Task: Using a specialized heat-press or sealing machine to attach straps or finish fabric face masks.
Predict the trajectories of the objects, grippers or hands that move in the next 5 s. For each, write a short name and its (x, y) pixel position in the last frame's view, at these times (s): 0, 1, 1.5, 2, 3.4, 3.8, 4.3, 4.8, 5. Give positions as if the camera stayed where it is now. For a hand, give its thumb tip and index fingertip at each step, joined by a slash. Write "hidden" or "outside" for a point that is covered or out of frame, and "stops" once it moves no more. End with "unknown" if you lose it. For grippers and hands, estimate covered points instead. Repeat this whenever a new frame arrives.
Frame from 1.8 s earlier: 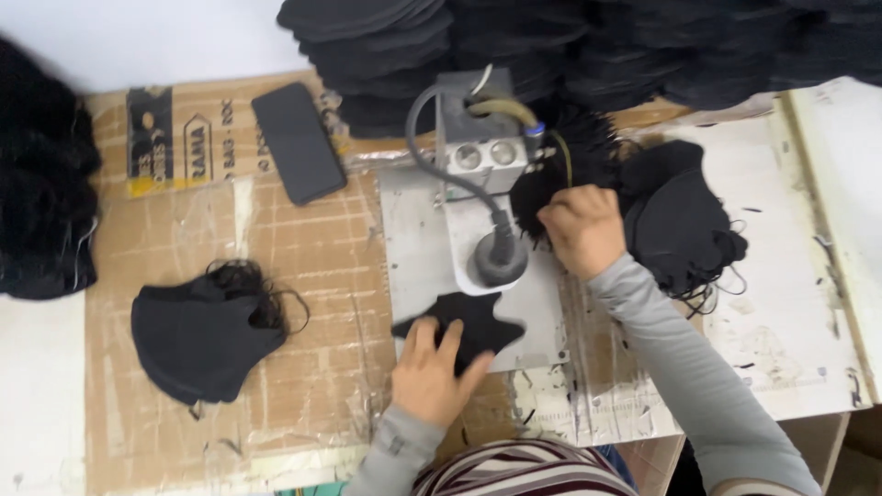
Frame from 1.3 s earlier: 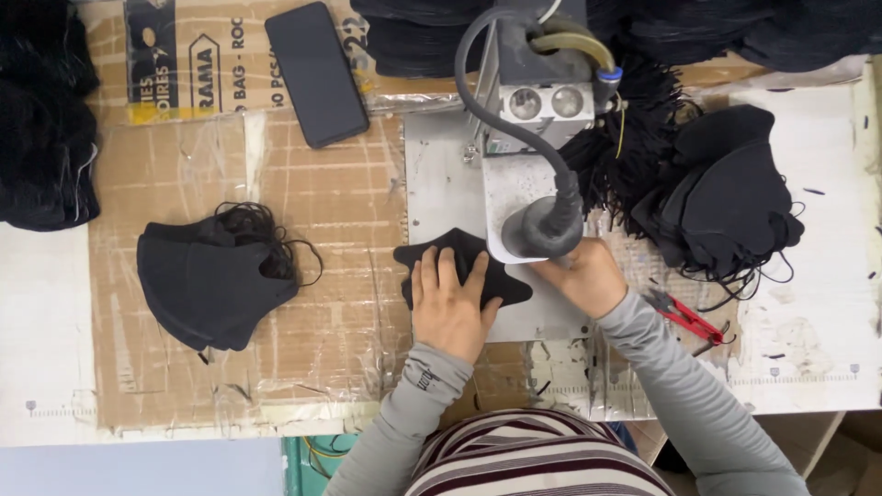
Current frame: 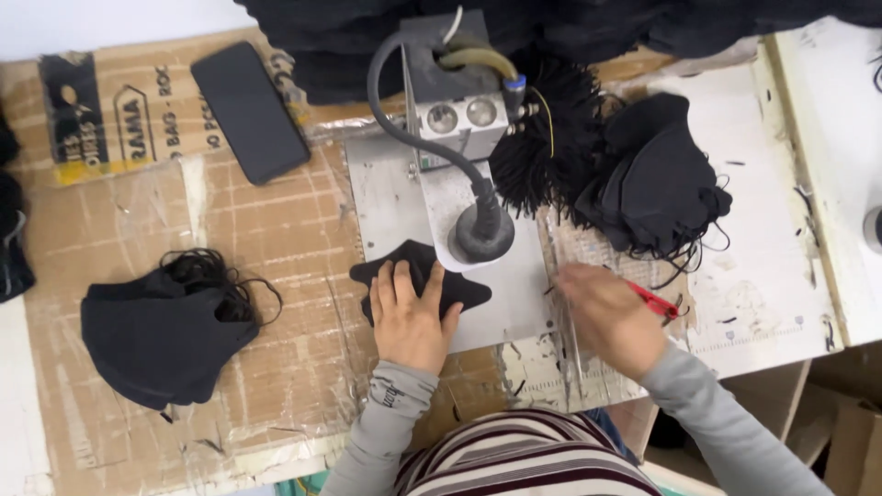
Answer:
black fabric face mask: (418, 281) (412, 282) (411, 276) (396, 262) (398, 288) (199, 324) (165, 346) stops
black fabric face mask: (664, 185) (664, 185) (664, 185) (664, 185) (664, 185) (666, 195) (678, 195) (501, 335) (437, 308)
black elastic ear strap: (551, 288) (497, 300) stops
left hand: (459, 306)/(439, 260) (455, 305)/(435, 261) (454, 304)/(433, 260) (443, 289)/(418, 244) (390, 315)/(389, 271) (202, 349)/(164, 315) (262, 337)/(231, 318) (460, 366)/(454, 354) (421, 355)/(417, 343)
right hand: (588, 314)/(574, 285) (502, 270)/(500, 255) (477, 262)/(480, 240) (514, 281)/(500, 265) (634, 218)/(663, 192) (654, 228)/(669, 202) (658, 221)/(665, 213) (537, 353)/(542, 344) (499, 315)/(487, 304)

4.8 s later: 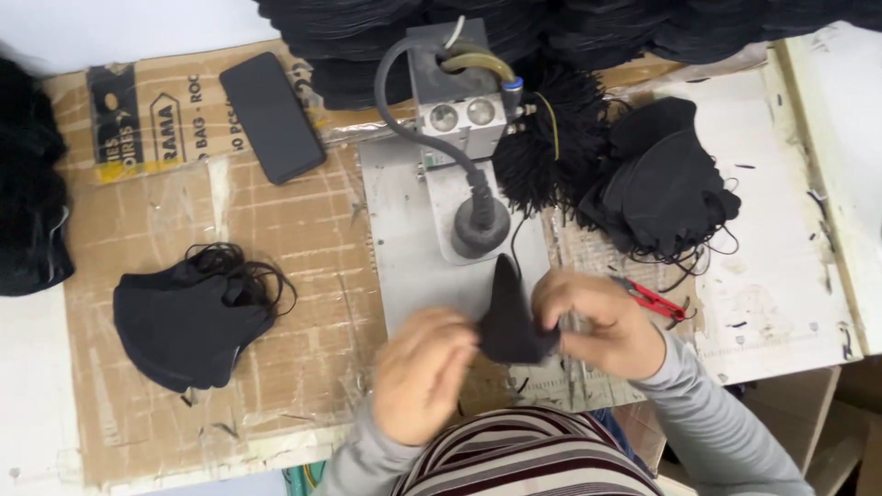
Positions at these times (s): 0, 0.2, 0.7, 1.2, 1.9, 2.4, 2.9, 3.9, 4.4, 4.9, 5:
black fabric face mask: (513, 320) (451, 298) (432, 281) (427, 270) (413, 249) (404, 243) (401, 241) (403, 239) (427, 295) (206, 305) (203, 312)
black elastic ear strap: (515, 240) (515, 240) (506, 264) hidden hidden hidden hidden hidden hidden hidden hidden
left hand: (472, 348)/(466, 336) (435, 342)/(432, 331) (459, 301)/(451, 272) (469, 301)/(451, 257) (457, 282)/(438, 238) (453, 275)/(433, 231) (450, 273)/(430, 229) (463, 258)/(419, 212) (403, 304)/(396, 265) (240, 331)/(212, 305) (238, 338)/(208, 311)
right hand: (547, 341)/(552, 330) (512, 309)/(501, 297) (521, 271)/(519, 258) (493, 256)/(494, 239) (514, 284)/(503, 269) (497, 258)/(494, 243) (493, 255)/(492, 243) (514, 289)/(518, 254) (634, 244)/(654, 225) (635, 226)/(663, 208) (637, 224)/(663, 202)

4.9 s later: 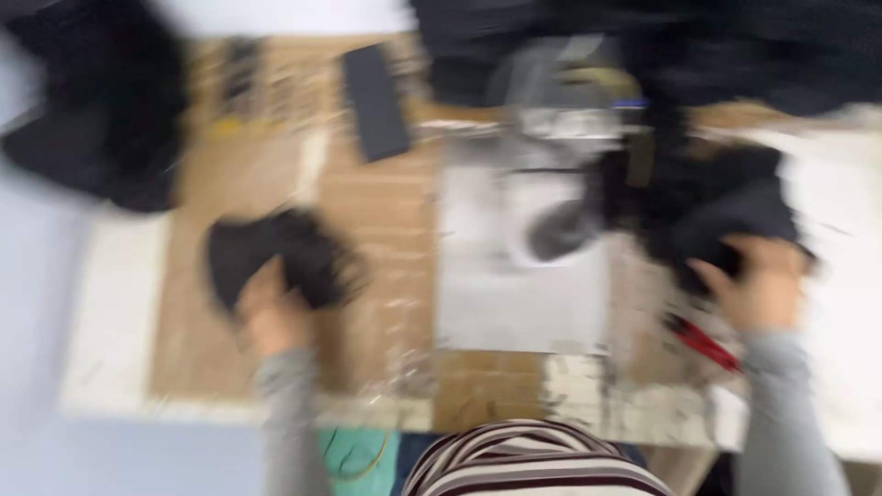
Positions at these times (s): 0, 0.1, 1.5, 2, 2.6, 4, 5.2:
black fabric face mask: (741, 227) (744, 228) (534, 292) (494, 284) (486, 273) (469, 243) (305, 271)
left hand: (296, 290)/(277, 261) (293, 297)/(273, 266) (506, 335)/(515, 310) (522, 310)/(513, 275) (515, 301)/(513, 264) (509, 274)/(497, 232) (378, 310)/(368, 286)
right hand: (698, 266)/(732, 254) (700, 264)/(734, 247) (590, 303)/(583, 287) (598, 220)/(597, 211) (542, 265)/(554, 250) (555, 272)/(556, 259) (732, 281)/(734, 282)

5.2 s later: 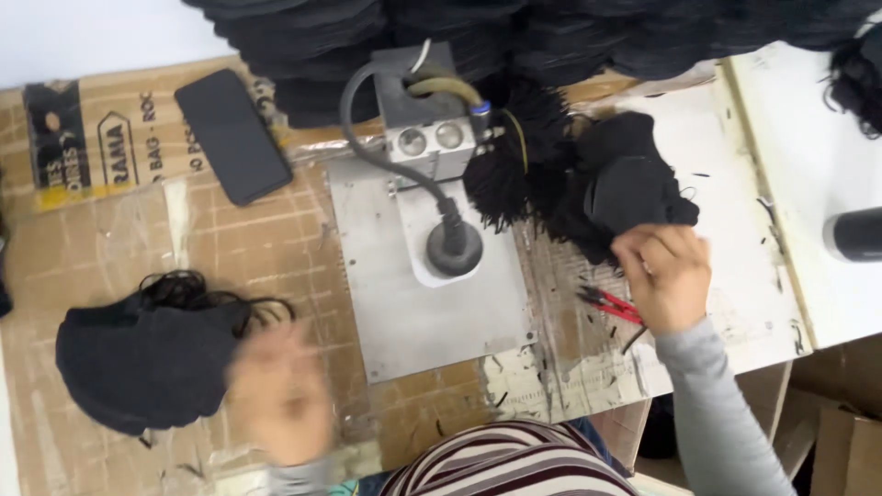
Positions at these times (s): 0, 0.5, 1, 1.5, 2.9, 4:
black fabric face mask: (634, 200) (502, 327) (438, 323) (413, 303) (386, 270) (384, 291)
left hand: (287, 365)/(269, 343) (466, 368)/(460, 356) (447, 367)/(434, 328) (445, 324)/(435, 284) (432, 293)/(414, 254) (413, 307)/(395, 270)
right hand: (619, 246)/(621, 247) (541, 359)/(552, 346) (501, 203)/(494, 196) (491, 280)/(482, 262) (476, 279)/(476, 257) (645, 342)/(613, 348)

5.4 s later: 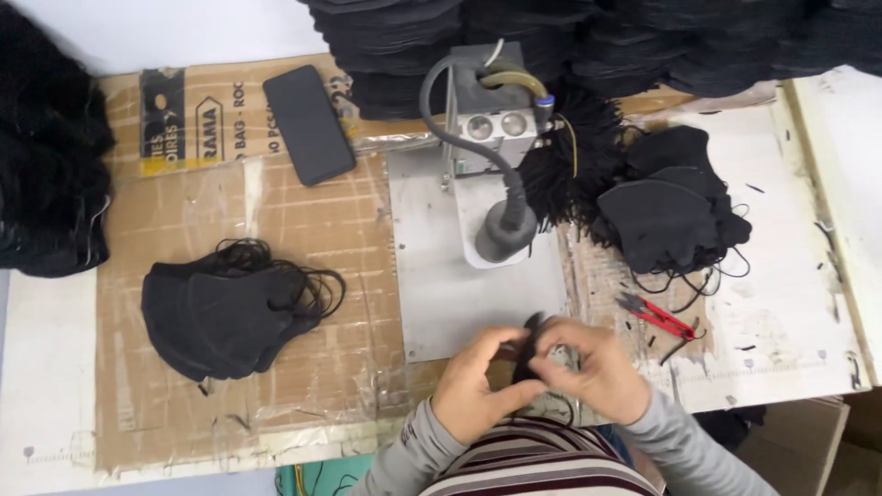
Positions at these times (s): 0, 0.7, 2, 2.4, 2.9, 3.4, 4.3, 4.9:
black fabric face mask: (529, 353) (477, 313) (447, 290) (433, 266) (432, 263) (432, 260) (257, 304) (256, 315)
black fabric face mask: (655, 216) (655, 216) (655, 216) (655, 216) (655, 216) (655, 216) (678, 223) (509, 312)
left hand: (533, 382)/(522, 330) (485, 360)/(469, 329) (484, 318)/(473, 272) (480, 294)/(465, 249) (481, 289)/(463, 243) (479, 285)/(462, 240) (271, 327)/(232, 291) (472, 358)/(475, 343)
right hand: (537, 367)/(542, 355) (546, 253)/(545, 243) (512, 271)/(514, 257) (545, 306)/(529, 294) (515, 279)/(512, 264) (511, 271)/(509, 261) (669, 264)/(673, 257) (566, 306)/(563, 295)

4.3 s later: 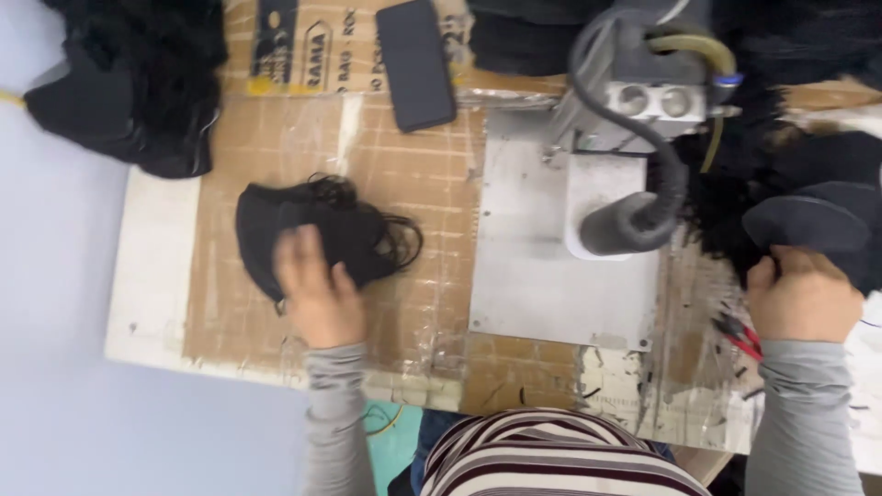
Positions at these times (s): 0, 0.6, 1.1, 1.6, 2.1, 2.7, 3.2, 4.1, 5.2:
black fabric face mask: (806, 227) (593, 296) (550, 298) (593, 282) (586, 277) (533, 252) (526, 244) (509, 213) (506, 254)
left hand: (338, 266)/(308, 225) (535, 334)/(542, 319) (536, 341)/(543, 301) (550, 313)/(561, 301) (534, 331)/(545, 309) (545, 292)/(550, 248) (553, 293)/(547, 245) (546, 261)/(538, 213) (471, 276)/(473, 233)
right hand: (771, 272)/(777, 266) (645, 298)/(645, 285) (665, 236)/(671, 227) (574, 338)/(583, 297) (624, 295)/(612, 268) (592, 256)/(597, 241) (575, 258)/(586, 238) (585, 259)/(590, 236) (728, 265)/(792, 249)

